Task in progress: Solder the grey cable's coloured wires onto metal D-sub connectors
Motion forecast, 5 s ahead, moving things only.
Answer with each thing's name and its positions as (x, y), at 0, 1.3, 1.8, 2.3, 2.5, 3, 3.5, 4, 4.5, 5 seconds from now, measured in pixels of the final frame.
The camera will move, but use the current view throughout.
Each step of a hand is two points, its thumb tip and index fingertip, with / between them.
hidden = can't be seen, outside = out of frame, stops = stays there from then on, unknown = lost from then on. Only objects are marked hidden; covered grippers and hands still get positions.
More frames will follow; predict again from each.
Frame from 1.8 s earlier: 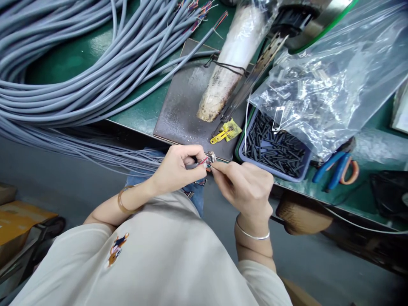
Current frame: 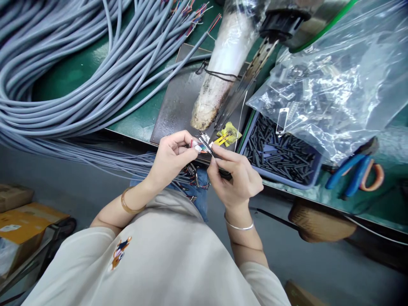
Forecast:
metal D-sub connector: (206, 144) (206, 143) (204, 151) (204, 158) (202, 157) (203, 167) (203, 152) (205, 143) stops
grey cable with coloured wires: (196, 147) (196, 145) (196, 156) (194, 161) (195, 164) (191, 160) (197, 160) (197, 149) stops
thin silver solder wire: (240, 123) (240, 124) (241, 134) (237, 134) (235, 134) (235, 143) (235, 136) (229, 136) (240, 123) (241, 124)
left hand: (207, 149)/(193, 151) (207, 149)/(194, 151) (203, 161)/(194, 151) (203, 164)/(196, 157) (207, 172)/(202, 164) (204, 164)/(192, 162) (201, 167)/(199, 166) (199, 153)/(199, 156) (198, 149)/(198, 152) (198, 150)/(197, 153)
right hand: (210, 159)/(210, 165) (207, 157)/(208, 162) (211, 161)/(212, 163) (210, 166)/(210, 172) (208, 164)/(210, 170) (248, 172)/(260, 168) (210, 164)/(209, 166) (210, 158)/(210, 163) (210, 152)/(212, 157) (208, 155)/(210, 162)

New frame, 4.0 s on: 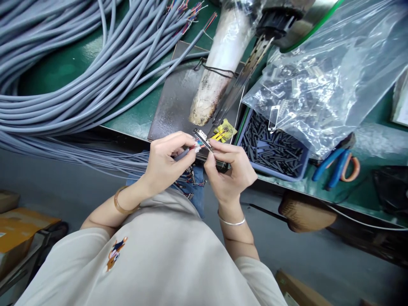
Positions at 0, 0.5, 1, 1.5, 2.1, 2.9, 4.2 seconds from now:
metal D-sub connector: (203, 139) (204, 136) (203, 139) (203, 137) (202, 138) (205, 135) (203, 158)
grey cable with coloured wires: (196, 145) (195, 142) (194, 144) (195, 144) (194, 143) (196, 139) (193, 162)
thin silver solder wire: (226, 132) (237, 119) (237, 120) (223, 133) (224, 133) (237, 118) (240, 135)
left hand: (198, 149)/(197, 152) (196, 145)/(196, 148) (196, 146)/(196, 149) (198, 145)/(199, 149) (197, 145)/(195, 147) (198, 143)/(199, 145) (195, 163)/(197, 168)
right hand: (208, 153)/(209, 158) (208, 148)/(210, 152) (206, 151)/(208, 157) (207, 149)/(209, 152) (206, 149)/(209, 152) (205, 147)/(209, 152) (262, 171)/(278, 163)

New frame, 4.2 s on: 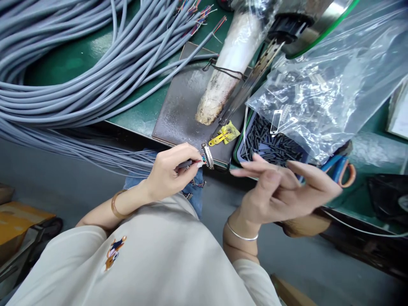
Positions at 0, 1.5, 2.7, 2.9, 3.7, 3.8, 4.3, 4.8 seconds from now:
metal D-sub connector: (208, 156) (212, 164) (205, 166) (206, 162) (209, 155) (209, 152) (209, 153) (207, 147)
grey cable with coloured wires: (197, 161) (201, 167) (194, 165) (194, 158) (199, 159) (199, 158) (201, 157) (198, 150)
thin silver solder wire: (245, 136) (246, 142) (236, 138) (235, 135) (247, 136) (240, 130) (241, 135) (249, 140)
left hand: (199, 161)/(202, 166) (196, 175)/(200, 179) (203, 170)/(190, 163) (203, 160)/(190, 158) (204, 164)/(196, 163) (207, 165)/(198, 164) (206, 163)/(199, 162) (205, 153)/(195, 154)
right hand: (265, 172)/(283, 163) (219, 171)/(223, 173) (214, 163)/(219, 168) (205, 168)/(209, 173) (222, 159)/(221, 156) (211, 161)/(212, 149) (210, 163)/(210, 154) (269, 172)/(280, 167)

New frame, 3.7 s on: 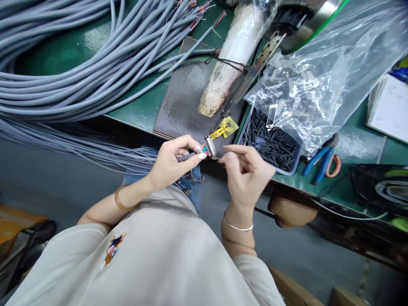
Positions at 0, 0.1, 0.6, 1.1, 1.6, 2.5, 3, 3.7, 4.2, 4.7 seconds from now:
metal D-sub connector: (211, 147) (211, 144) (211, 145) (209, 139) (211, 132) (214, 127) (215, 127) (210, 135) (207, 192) (210, 159)
grey cable with coloured wires: (201, 151) (202, 150) (203, 149) (201, 142) (202, 135) (205, 131) (206, 128) (201, 140) (197, 189) (199, 157)
thin silver solder wire: (247, 128) (241, 122) (242, 127) (251, 130) (237, 117) (238, 113) (232, 124) (229, 130) (276, 132) (271, 142)
small black heat-shrink sleeve: hidden hidden hidden hidden hidden hidden hidden hidden (267, 140) (280, 147)
left hand: (207, 156)/(198, 155) (210, 157)/(201, 156) (209, 155)/(201, 154) (208, 145)/(197, 146) (208, 140)/(199, 139) (212, 137)/(199, 136) (213, 134)/(199, 134) (207, 147)/(197, 144) (196, 194)/(199, 195) (211, 161)/(204, 159)
right hand: (224, 151)/(222, 148) (213, 153)/(214, 142) (212, 155)/(212, 146) (270, 160)/(281, 154) (214, 148)/(216, 152) (215, 143)/(219, 146) (213, 140)/(217, 140) (223, 150)/(221, 152) (265, 137)/(268, 141) (278, 142)/(279, 143)

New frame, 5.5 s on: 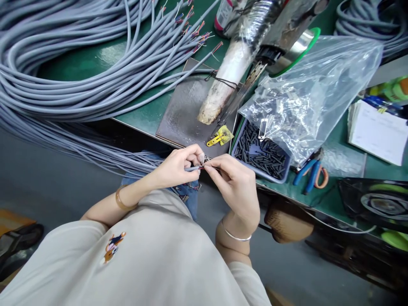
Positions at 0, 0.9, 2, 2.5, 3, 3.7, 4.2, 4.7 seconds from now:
metal D-sub connector: (206, 159) (205, 145) (210, 134) (211, 133) (211, 133) (209, 136) (193, 180) hidden
grey cable with coloured wires: (194, 168) (197, 151) (202, 137) (202, 136) (202, 136) (199, 142) (184, 179) hidden
thin silver solder wire: (231, 143) (229, 133) (225, 131) (221, 130) (222, 130) (224, 133) (233, 138) (244, 143)
small black heat-shrink sleeve: (202, 167) (205, 154) hidden hidden hidden hidden hidden hidden
left hand: (198, 174)/(201, 165) (206, 155)/(194, 155) (209, 141)/(203, 142) (210, 140)/(204, 142) (207, 139)/(204, 143) (204, 143)/(202, 146) (185, 182)/(187, 187) (167, 156)/(166, 158)
right hand: (205, 166)/(202, 168) (211, 157)/(212, 159) (213, 146)/(214, 150) (212, 144)/(212, 143) (211, 144)/(212, 142) (209, 147)/(211, 147) unknown

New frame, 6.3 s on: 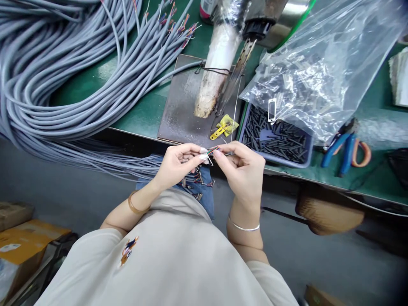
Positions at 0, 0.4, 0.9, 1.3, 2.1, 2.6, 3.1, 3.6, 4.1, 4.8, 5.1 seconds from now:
thin silver solder wire: (234, 121) (235, 122) (232, 125) (230, 124) (231, 125) (225, 126) (228, 127) (227, 127) (232, 129) (227, 128) (232, 130)
left hand: (211, 158)/(206, 154) (203, 157)/(205, 158) (205, 155)/(200, 154) (206, 156)/(203, 158) (206, 158)/(206, 160) (209, 154)/(201, 151) (209, 157)/(201, 156) (212, 159)/(201, 158) (209, 162)/(198, 163) (208, 160)/(202, 165) (209, 157)/(197, 159)
right hand: (214, 151)/(211, 154) (213, 151)/(209, 155) (218, 150)/(215, 151) (211, 151)/(211, 155) (211, 151)/(211, 155) (209, 151)/(209, 154) (210, 152)/(210, 153) (209, 154)/(209, 158) (208, 158)/(206, 159) (210, 157)/(211, 162) (227, 151)/(217, 153)

